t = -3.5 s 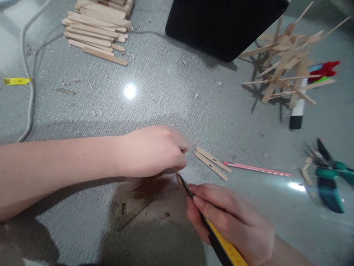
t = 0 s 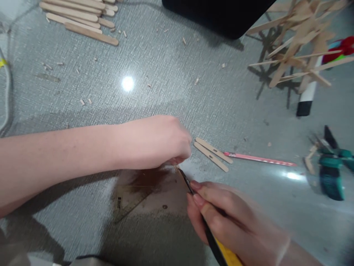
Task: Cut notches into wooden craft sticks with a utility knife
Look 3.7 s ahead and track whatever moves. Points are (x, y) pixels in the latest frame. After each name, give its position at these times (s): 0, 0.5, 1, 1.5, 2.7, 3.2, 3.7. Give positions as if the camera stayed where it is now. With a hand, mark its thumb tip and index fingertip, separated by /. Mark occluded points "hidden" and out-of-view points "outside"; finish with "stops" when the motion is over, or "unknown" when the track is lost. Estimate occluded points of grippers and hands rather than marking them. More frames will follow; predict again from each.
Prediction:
yellow and black utility knife: (217, 245) (216, 244) (264, 241) (326, 238) (265, 249) (257, 248) (253, 252)
wooden craft stick: (178, 171) (177, 171) (179, 173) (172, 157) (182, 184) (178, 182) (177, 183)
left hand: (173, 154)/(166, 164) (174, 155)/(167, 164) (175, 153)/(168, 164) (176, 199)/(178, 176) (170, 200)/(176, 179) (168, 204)/(175, 178) (168, 204)/(173, 182)
right hand: (188, 197)/(200, 235) (192, 194)/(195, 226) unknown

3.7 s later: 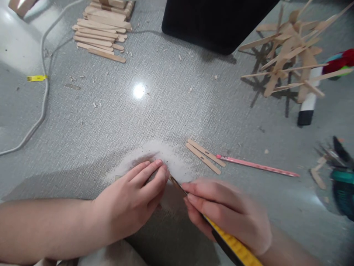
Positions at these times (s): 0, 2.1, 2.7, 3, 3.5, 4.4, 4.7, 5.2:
yellow and black utility knife: (227, 241) (240, 232) (245, 219) (238, 225) (227, 228) (259, 222) (262, 239) (278, 254)
wooden craft stick: (170, 180) (174, 194) (173, 176) (171, 177) (173, 176) (164, 171) (156, 176) (157, 179)
left hand: (160, 198)/(167, 178) (164, 210)/(175, 184) (164, 199)/(168, 193) (164, 193)/(165, 194) (163, 192)/(165, 188) (160, 183)/(162, 181) (153, 191)/(145, 185) (134, 187)/(139, 186)
right hand: (192, 200)/(192, 209) (209, 201)/(206, 200) (201, 187)/(199, 178) (197, 188)/(196, 190) (189, 191)/(184, 190) (197, 184)/(198, 184) (197, 181)/(197, 184) (210, 205)/(231, 189)

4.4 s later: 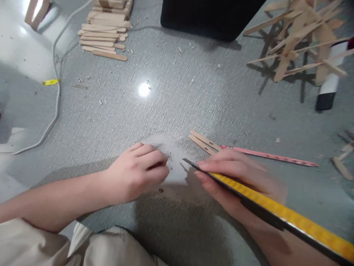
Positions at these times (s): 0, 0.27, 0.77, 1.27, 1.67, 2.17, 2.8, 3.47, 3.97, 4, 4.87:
yellow and black utility knife: (260, 205) (265, 223) (281, 237) outside (254, 244) (242, 250) (216, 236) (209, 222) (214, 224) (214, 224) (216, 220)
wooden craft stick: (167, 162) (160, 167) (161, 170) (182, 184) (181, 190) (180, 186) (176, 188) (177, 185) (176, 186) (176, 186) (178, 188)
left hand: (163, 173)/(166, 172) (157, 181)/(149, 176) (139, 178)/(144, 178) (164, 191)/(169, 181) (161, 188)/(166, 186) (166, 188)/(169, 184) (162, 177)/(168, 181) (161, 202)/(170, 179) (160, 201)/(171, 179) (160, 201)/(171, 179) (162, 190)/(171, 176)
right hand: (200, 173)/(199, 171) (200, 171)/(198, 173) (212, 192)/(233, 175) (240, 228)/(248, 220) (215, 226)/(241, 203) (234, 255)/(236, 221) (220, 248)/(209, 226) (212, 233)/(201, 215) (226, 248)/(200, 217) (228, 250)/(199, 216) (245, 260)/(195, 210)

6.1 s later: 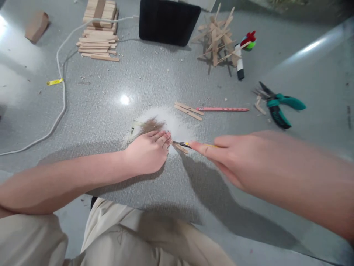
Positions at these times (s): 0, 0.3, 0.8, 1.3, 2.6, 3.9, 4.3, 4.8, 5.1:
yellow and black utility knife: (202, 147) (210, 161) (194, 167) (193, 152) (188, 151) (188, 153) (191, 151) (189, 151) (187, 150)
wooden craft stick: (178, 146) (176, 144) (175, 144) (172, 136) (173, 138) (173, 139) (174, 142) (171, 139) (171, 136)
left hand: (167, 149)/(170, 139) (167, 140)/(165, 141) (166, 143)/(160, 144) (164, 139)/(155, 141) (162, 141)/(154, 148) (160, 147)/(157, 155) (161, 149)/(157, 156) (160, 146)/(154, 154) (161, 145)/(153, 153)
right hand: (214, 153)/(193, 150) (227, 173)/(196, 160) (197, 175)/(197, 165) (183, 153)/(193, 155) (180, 147)/(187, 150) (179, 150)/(188, 156) (182, 148)/(190, 152) (179, 148)/(190, 153) (181, 146)/(189, 150)

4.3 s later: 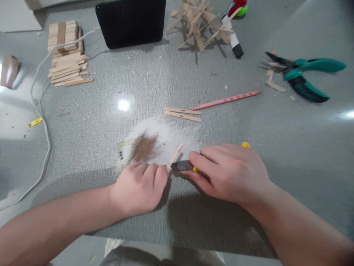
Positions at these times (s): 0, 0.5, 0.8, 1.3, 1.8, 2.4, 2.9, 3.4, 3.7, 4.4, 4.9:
yellow and black utility knife: (196, 167) (194, 167) (192, 165) (192, 165) (187, 166) (187, 171) (197, 177) (201, 181) (201, 183) (197, 184) (198, 184)
wooden craft stick: (173, 160) (169, 156) (168, 152) (167, 154) (164, 152) (162, 156) (165, 167) (171, 169) (173, 175) (171, 178) (169, 176)
left hand: (160, 172)/(158, 181) (158, 169)/(154, 179) (159, 167)/(153, 178) (160, 168)/(153, 178) (157, 166)/(150, 179) (154, 168)/(150, 184) (167, 182)/(160, 186) (176, 194)/(161, 197) (181, 203)/(166, 213) (180, 209)/(166, 215) (177, 205)/(164, 211)
right hand: (184, 167)/(196, 165) (181, 167)/(196, 168) (183, 163)/(195, 164) (183, 165)/(195, 164) (182, 165)/(194, 171) (182, 169)/(194, 176) (187, 177)/(193, 168) (187, 181)/(195, 173) (189, 181)/(194, 174) (183, 181)/(190, 177) (190, 181)/(192, 173)

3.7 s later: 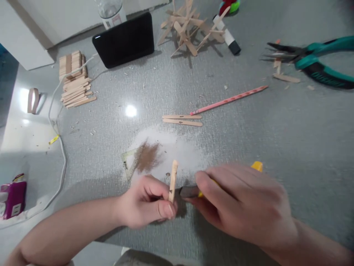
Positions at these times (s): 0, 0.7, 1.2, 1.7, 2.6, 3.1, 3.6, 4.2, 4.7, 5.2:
yellow and black utility knife: (203, 192) (199, 194) (200, 193) (207, 194) (206, 187) (204, 184) (202, 185) stops
wooden craft stick: (173, 185) (170, 189) (168, 186) (168, 180) (169, 177) (166, 179) (164, 179) (163, 180) (162, 181) (161, 184)
left hand: (178, 215)/(168, 223) (177, 221)/(167, 226) (175, 216)/(166, 221) (176, 211)/(163, 213) (175, 199)/(167, 203) (169, 186)/(169, 165) (170, 184)/(168, 180) (170, 184)/(163, 183) (168, 182)/(162, 186) (168, 183)/(162, 187)
right hand: (189, 191)/(196, 183) (184, 190)/(193, 186) (191, 190)/(193, 182) (194, 198)/(203, 187) (191, 191)/(200, 181) (186, 188)/(198, 181) (185, 188)/(195, 181) (186, 189)/(195, 181) (184, 188)/(192, 180) (183, 191)/(193, 179)

